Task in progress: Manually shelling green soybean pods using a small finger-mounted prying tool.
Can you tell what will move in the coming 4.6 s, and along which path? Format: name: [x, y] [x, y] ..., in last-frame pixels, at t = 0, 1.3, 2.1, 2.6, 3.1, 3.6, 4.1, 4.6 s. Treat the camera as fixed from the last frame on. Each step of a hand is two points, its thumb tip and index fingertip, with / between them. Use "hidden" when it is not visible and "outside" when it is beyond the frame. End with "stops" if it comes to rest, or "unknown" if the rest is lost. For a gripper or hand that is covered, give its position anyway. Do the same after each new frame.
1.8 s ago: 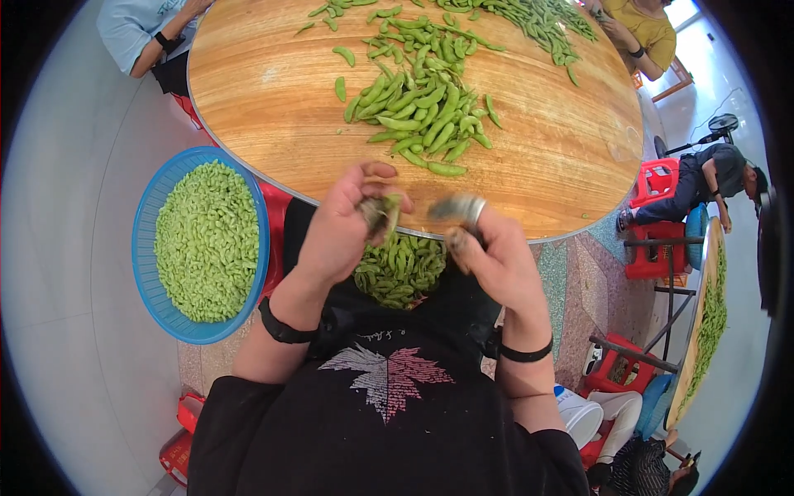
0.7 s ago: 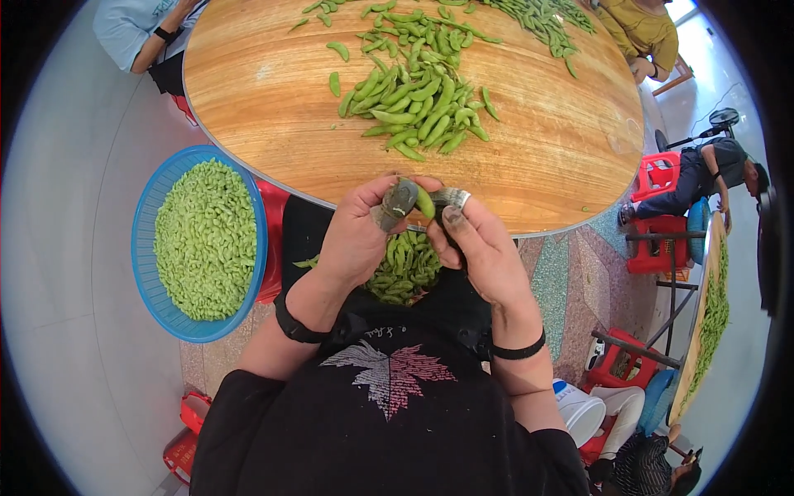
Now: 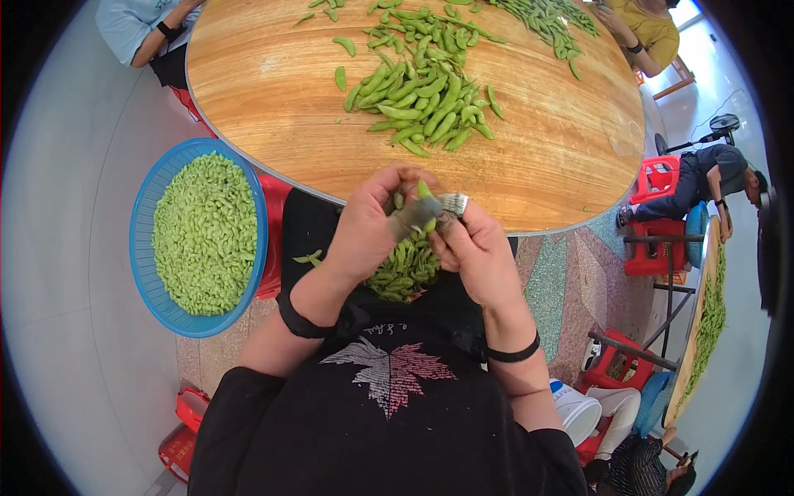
small black-handled prying tool: [444, 216] hidden [429, 212] [432, 222] [445, 201] [480, 149] [456, 226] [470, 190]
green soybean pod: [426, 205] [397, 276] hidden hidden hidden hidden hidden hidden
green soybean pod: [414, 148] [410, 147] [413, 195] [420, 218] [424, 188] hidden hidden hidden
green soybean pod: hidden hidden [459, 141] [459, 141] [459, 141] [465, 140] [445, 261] [446, 178]
left hand: [430, 207]/[430, 193] [405, 236]/[420, 219] [412, 194]/[417, 178] [414, 205]/[420, 193] [425, 192]/[432, 172] [429, 194]/[431, 170] [429, 202]/[434, 191] [432, 182]/[443, 167]
right hand: [442, 220]/[428, 207] [417, 159]/[433, 158] [435, 206]/[415, 211] [437, 213]/[424, 222] [439, 199]/[434, 205] [470, 150]/[489, 153] [454, 214]/[458, 210] [466, 185]/[458, 186]

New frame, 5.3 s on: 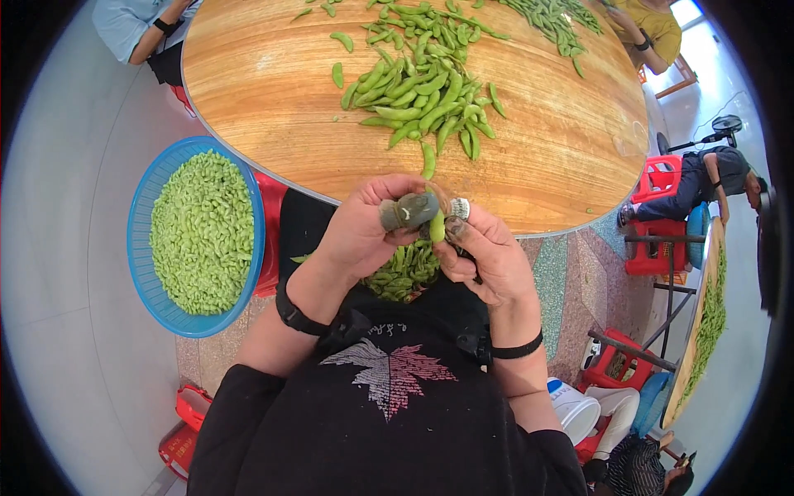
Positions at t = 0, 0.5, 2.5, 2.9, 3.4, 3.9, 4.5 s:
small black-handled prying tool: [457, 233] [445, 203] [446, 206] [461, 182] [471, 188] [481, 185] [440, 247]
green soybean pod: [437, 223] [413, 187] hidden hidden hidden hidden hidden
green soybean pod: [428, 160] [428, 160] [418, 184] [416, 194] [437, 188] [449, 190] [396, 288]
left hand: [420, 192]/[427, 190] [407, 192]/[415, 170] [427, 193]/[428, 179] [427, 189]/[435, 146] [435, 204]/[455, 162] [428, 185]/[430, 174] [322, 191]/[335, 179]
right hand: [455, 217]/[439, 225] [435, 199]/[436, 200] [438, 211]/[440, 217] [446, 177]/[444, 184] [459, 181]/[457, 184] [479, 176]/[475, 185] [436, 235]/[435, 223]

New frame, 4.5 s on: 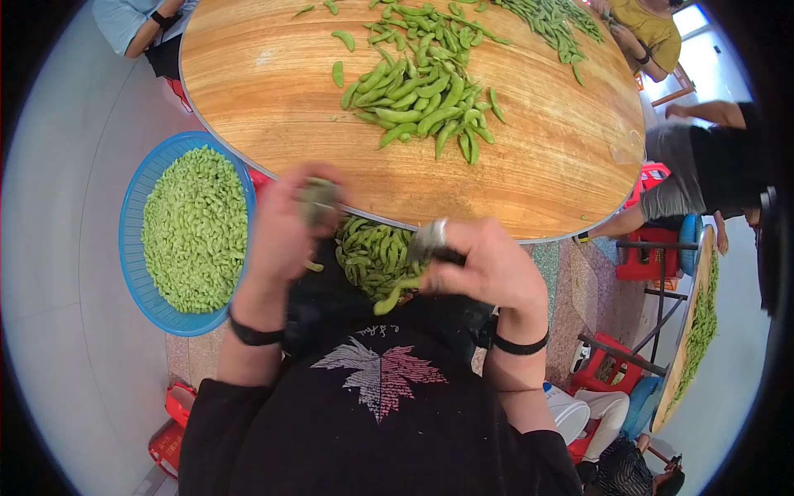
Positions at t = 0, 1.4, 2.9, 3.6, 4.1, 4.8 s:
small black-handled prying tool: [437, 252] [444, 209] [448, 206] [437, 223] [444, 218] [451, 245]
green soybean pod: [473, 146] [426, 172] [392, 171] [403, 181] [398, 200] hidden
left hand: [317, 192]/[330, 179] [430, 176]/[436, 174] [404, 190]/[406, 171] [405, 188]/[409, 178] [387, 223]/[399, 220] [345, 218]/[355, 197]
right hand: [434, 240]/[433, 228] [450, 198]/[440, 212] [428, 198]/[438, 190] [431, 201]/[421, 213] [426, 232]/[421, 227] [435, 250]/[425, 246]

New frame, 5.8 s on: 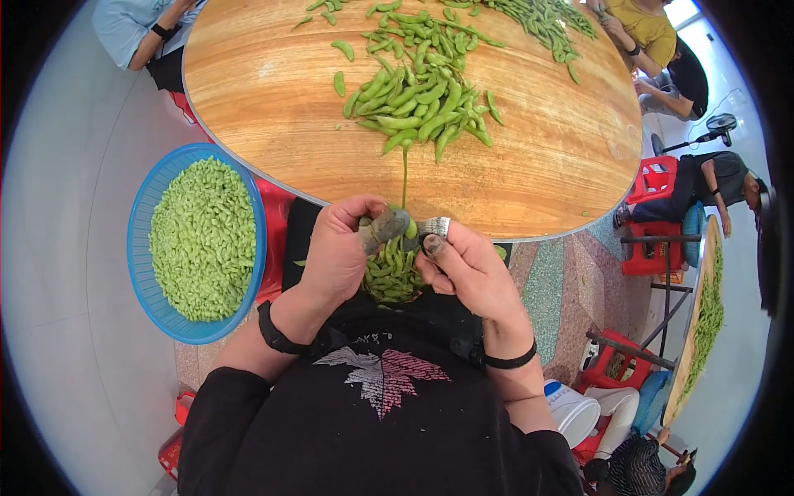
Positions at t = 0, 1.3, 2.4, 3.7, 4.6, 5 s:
small black-handled prying tool: [429, 243] [451, 156] [450, 223] [496, 165] [458, 217] [458, 227]
green soybean pod: [408, 226] [440, 277] hidden hidden hidden hidden
green soybean pod: [443, 143] [453, 137] [436, 208] hidden hidden hidden
green soybean pod: hidden hidden [482, 135] [471, 148] [438, 194] [441, 214]
left hand: [394, 223]/[392, 210] [407, 244]/[428, 223] [423, 198]/[425, 187] [445, 215]/[457, 192] [430, 179]/[443, 175] [435, 190]/[447, 190]
right hand: [433, 238]/[420, 256] [446, 162]/[464, 165] [450, 215]/[436, 224] [483, 162]/[496, 164] [463, 199]/[445, 210] [458, 212]/[439, 214]

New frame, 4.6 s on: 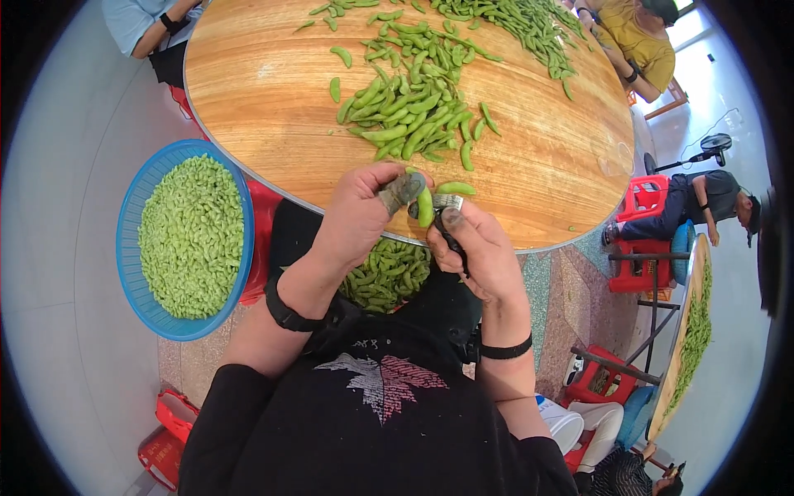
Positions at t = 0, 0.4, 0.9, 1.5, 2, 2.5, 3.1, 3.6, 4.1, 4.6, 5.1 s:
small black-handled prying tool: [444, 227] [443, 237] [449, 208] [456, 216] [437, 217] [435, 218] [447, 213] [467, 219] [444, 238] [436, 239] [453, 215]
green soybean pod: [424, 203] [426, 222] [427, 192] hidden hidden hidden hidden hidden hidden hidden hidden
green soybean pod: hidden hidden hidden [436, 181] [410, 187] [412, 192] [406, 189] hidden hidden hidden hidden
green soybean pod: [455, 188] [455, 188] [455, 188] [455, 188] [455, 188] [455, 188] [455, 188] [434, 196] [419, 220] [421, 237] [431, 203]
left hand: [418, 188]/[431, 185] [422, 199]/[434, 200] [424, 189]/[427, 176] [411, 191]/[421, 174] [409, 197]/[401, 176] [415, 208]/[418, 193] [411, 210]/[420, 188] [425, 236]/[444, 204] [416, 209]/[420, 200] [418, 213]/[427, 210] [435, 204]/[438, 192]
right hand: [449, 210]/[432, 220] [444, 223]/[425, 224] [444, 212]/[442, 212] [435, 214]/[440, 214] [434, 222]/[433, 224] [440, 212]/[432, 219] [451, 203]/[447, 198] [451, 216]/[458, 218] [446, 226]/[425, 229] [438, 233]/[416, 226] [452, 214]/[449, 213]

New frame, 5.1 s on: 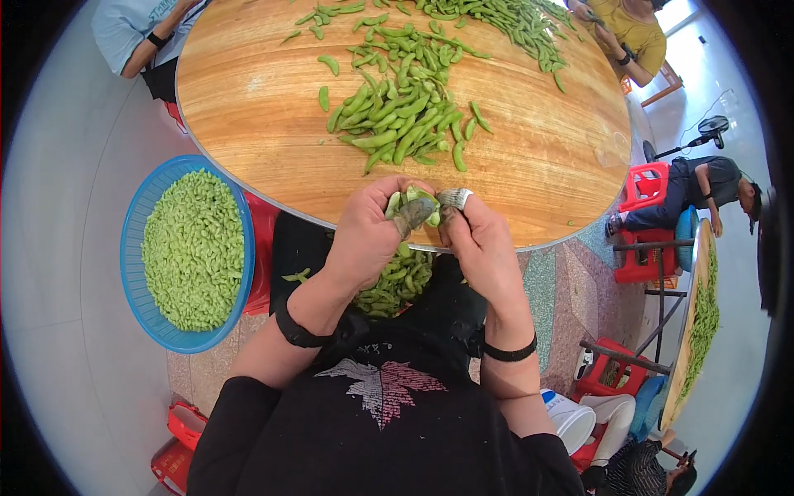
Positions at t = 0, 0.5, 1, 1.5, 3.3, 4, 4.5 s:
small black-handled prying tool: [448, 217] [429, 219] [489, 190] [451, 209] [447, 225] [461, 216] [429, 217]
green soybean pod: [424, 206] [414, 209] [412, 245] [412, 245] hidden hidden hidden
green soybean pod: hidden hidden [463, 156] [420, 192] [431, 211] [423, 222] [404, 248]
left hand: [429, 207]/[431, 194] [415, 194]/[429, 179] [402, 184]/[409, 163] [410, 189]/[423, 166] [430, 210]/[430, 196] [429, 228]/[433, 185] [373, 230]/[379, 217]
right hand: [447, 215]/[444, 215] [418, 223]/[431, 217] [465, 182]/[460, 184] [434, 201]/[448, 209] [447, 221]/[438, 232] [445, 209]/[439, 209] [416, 231]/[410, 235]

